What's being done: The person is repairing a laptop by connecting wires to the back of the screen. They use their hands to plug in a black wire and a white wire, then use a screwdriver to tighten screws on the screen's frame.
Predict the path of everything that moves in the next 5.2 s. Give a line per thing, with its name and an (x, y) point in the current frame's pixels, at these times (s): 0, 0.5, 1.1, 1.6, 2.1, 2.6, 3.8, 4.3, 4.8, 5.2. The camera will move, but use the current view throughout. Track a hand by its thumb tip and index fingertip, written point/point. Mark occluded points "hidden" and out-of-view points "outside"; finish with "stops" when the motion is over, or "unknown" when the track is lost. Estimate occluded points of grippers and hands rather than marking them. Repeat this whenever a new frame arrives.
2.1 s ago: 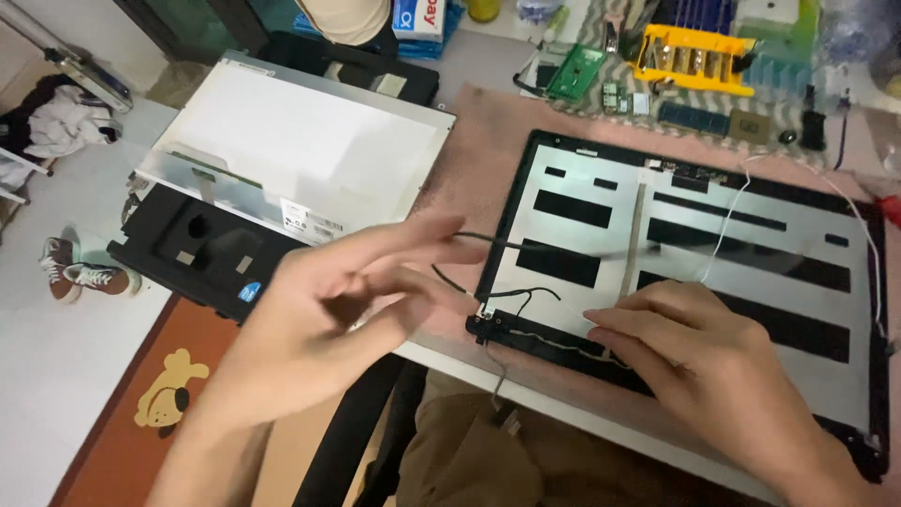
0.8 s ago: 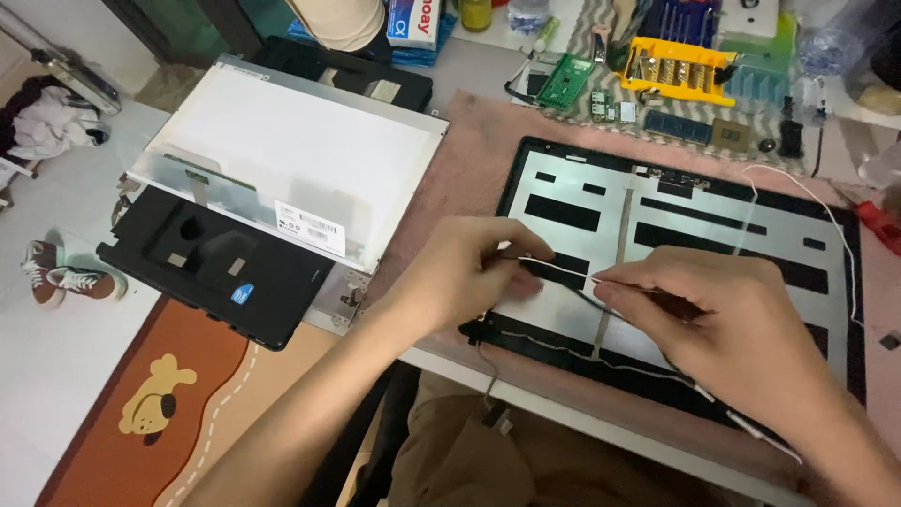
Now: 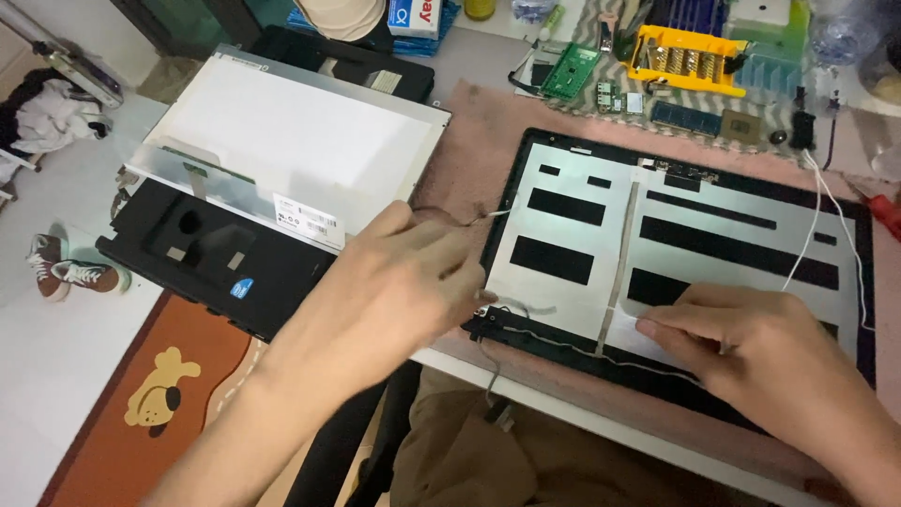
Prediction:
black antenna wire: (443, 215) (533, 385) (542, 385) (658, 388) (636, 251) (542, 355) (485, 203) (603, 324) (542, 279) (536, 301)
white antenna wire: (802, 253) (822, 282) (689, 354) (617, 334) (613, 328) (659, 239) (642, 355) (689, 283) (641, 280) (635, 266)
left hand: (481, 285)/(452, 299) (479, 482)/(475, 431) (529, 470)/(527, 501) (633, 361)/(616, 411) (677, 327)/(607, 220) (578, 392)/(613, 394) (515, 304)/(528, 264) (503, 323)/(529, 309) (512, 295)/(518, 278) (518, 342)/(525, 282)
right hand: (653, 338)/(635, 325) (657, 336)/(643, 319) (644, 366)/(630, 342) (629, 366)/(611, 316) (651, 362)/(623, 317) (689, 239)/(683, 232) (604, 367)/(595, 330) (595, 263)/(589, 252) (586, 260)/(590, 220) (577, 226)/(583, 184)

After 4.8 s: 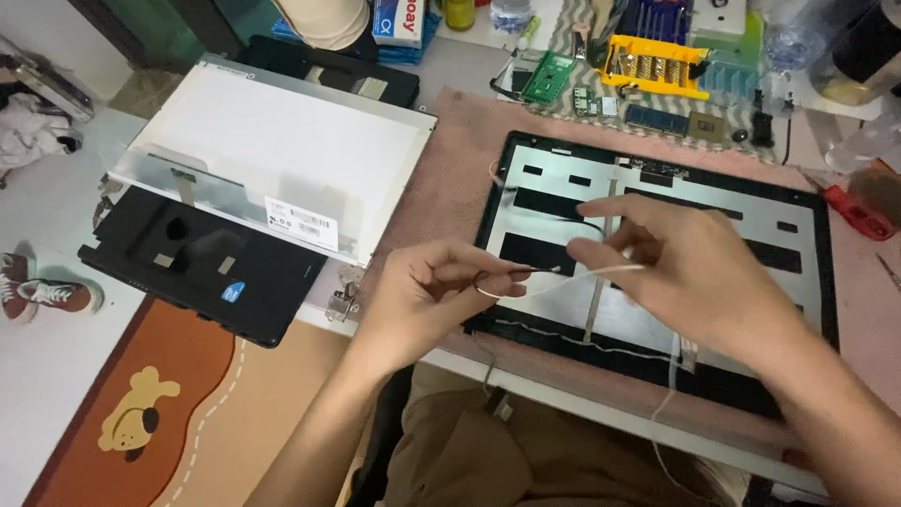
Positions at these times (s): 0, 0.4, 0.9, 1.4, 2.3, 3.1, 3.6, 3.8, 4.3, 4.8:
black antenna wire: (535, 269) (531, 291) (424, 213) (294, 441) (220, 415) (535, 419) (543, 399) (606, 397) (632, 387) (630, 398)
white antenna wire: (626, 268) (625, 253) (688, 255) (715, 215) (653, 233) (700, 224) stops
left hand: (506, 285)/(512, 269) (513, 331)/(519, 272) (498, 233)/(514, 234) (445, 330)/(446, 302) (373, 364)/(311, 297) (509, 460)/(496, 444) outside (645, 456)/(639, 459) (613, 365)/(618, 407) (656, 283)/(653, 307)
right hand: (574, 251)/(576, 215) (566, 217)/(570, 177) (660, 238)/(638, 198) (772, 213)/(757, 222) (670, 198)/(667, 184) unknown

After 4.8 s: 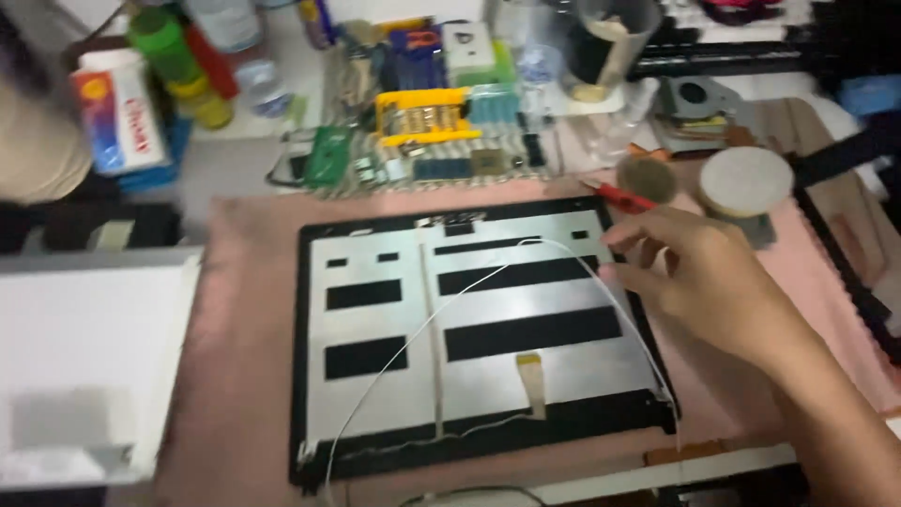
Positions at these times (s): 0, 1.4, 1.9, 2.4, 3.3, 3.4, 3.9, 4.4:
white antenna wire: (507, 259) hidden hidden (553, 303) (540, 183) (548, 188) (753, 347) (701, 361)
left hand: (444, 411)/(451, 436) (335, 466)/(346, 452) (349, 482)/(353, 481) (382, 433)/(386, 414) (499, 270)/(500, 257) (507, 270)/(514, 270) (650, 349)/(681, 366) (670, 366)/(673, 358)

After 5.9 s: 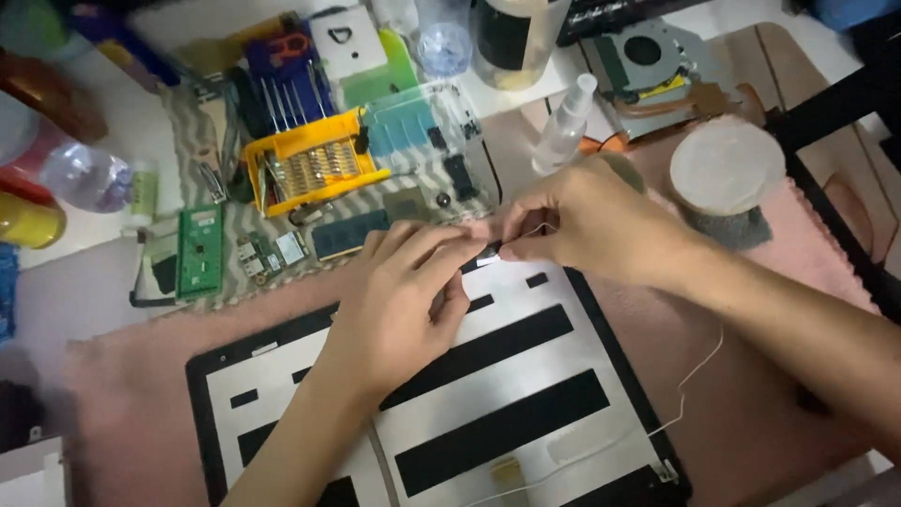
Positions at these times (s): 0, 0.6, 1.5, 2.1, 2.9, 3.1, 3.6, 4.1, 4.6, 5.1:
white antenna wire: (681, 394) (665, 380) (660, 371) (669, 377) (670, 376) (670, 376) (670, 374) (656, 367) (681, 411) (678, 408)
left hand: (451, 279)/(480, 243) (475, 306)/(481, 262) (496, 304)/(484, 292) (493, 286)/(489, 281) (525, 289)/(522, 252) (531, 293)/(527, 237) (533, 285)/(541, 233) (533, 279)/(545, 231) (532, 281)/(542, 239) (529, 279)/(550, 235)
right hand: (505, 257)/(499, 245) (509, 256)/(500, 239) (558, 230)/(542, 222) (562, 250)/(537, 238) (575, 241)/(560, 229) (576, 244)/(560, 231) (580, 242)/(565, 231) (562, 227)/(559, 218) (589, 268)/(561, 239) (605, 270)/(577, 244)

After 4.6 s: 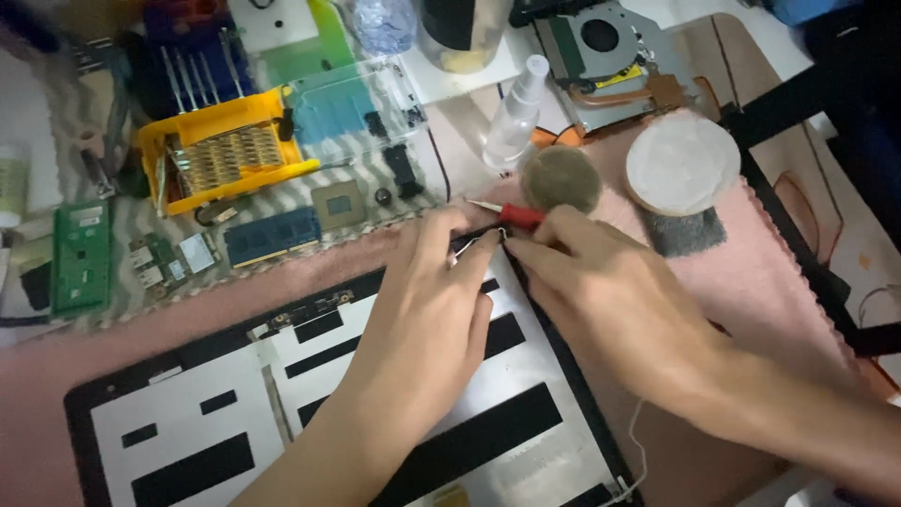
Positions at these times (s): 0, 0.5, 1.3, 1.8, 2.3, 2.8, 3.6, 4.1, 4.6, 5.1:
white antenna wire: (633, 430) (631, 427) (632, 412) (643, 422) (646, 448) (631, 431) (643, 455) (638, 442) (647, 462) (652, 475)
left hand: (480, 287)/(491, 240) (477, 284)/(500, 236) (454, 289)/(499, 244) (434, 294)/(501, 240) (461, 287)/(498, 239) (455, 285)/(509, 247) (464, 287)/(497, 257) (459, 289)/(500, 257) (457, 298)/(487, 273) (452, 308)/(503, 259)
right hand: (541, 272)/(511, 240) (558, 275)/(528, 246) (573, 239)/(540, 233) (581, 262)/(543, 251) (564, 294)/(521, 248) (544, 274)/(528, 256) (594, 282)/(540, 282) (557, 300)/(546, 279) (548, 298)/(536, 296) (588, 339)/(559, 314)

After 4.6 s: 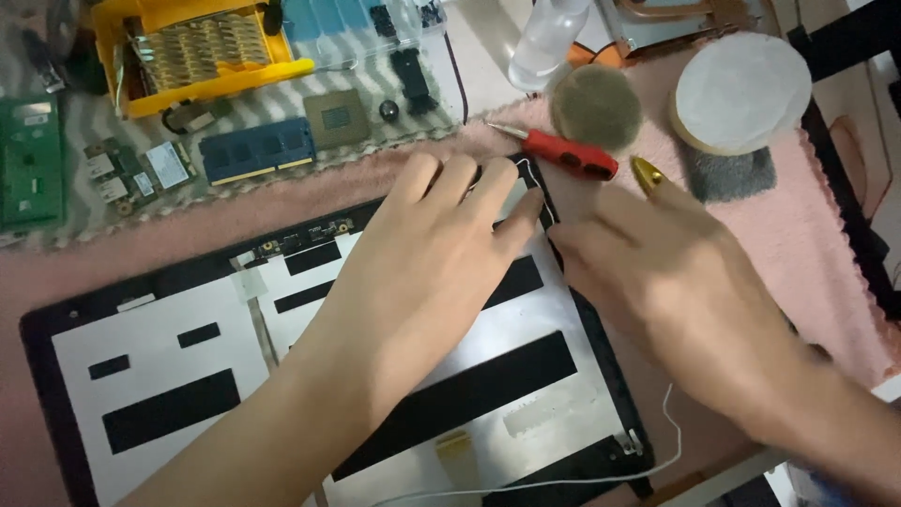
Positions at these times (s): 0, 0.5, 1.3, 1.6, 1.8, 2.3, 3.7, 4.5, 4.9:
white antenna wire: (673, 422) (677, 436) (668, 417) (674, 458) (669, 472) (666, 482) outside (693, 506) (689, 499)
left hand: (469, 239)/(504, 213) (462, 251)/(523, 198) (456, 291)/(537, 237) (477, 290)/(541, 236) (475, 300)/(543, 237) (483, 292)/(541, 260) (497, 309)/(575, 297) (506, 303)/(571, 304) (529, 305)/(575, 306)
right hand: (574, 244)/(561, 241) (613, 291)/(584, 262) (633, 272)/(585, 255) (616, 307)/(585, 265) (615, 313)/(578, 269) (612, 334)/(590, 297) (632, 368)/(614, 336) (635, 360)/(613, 332) (644, 351)/(612, 322)

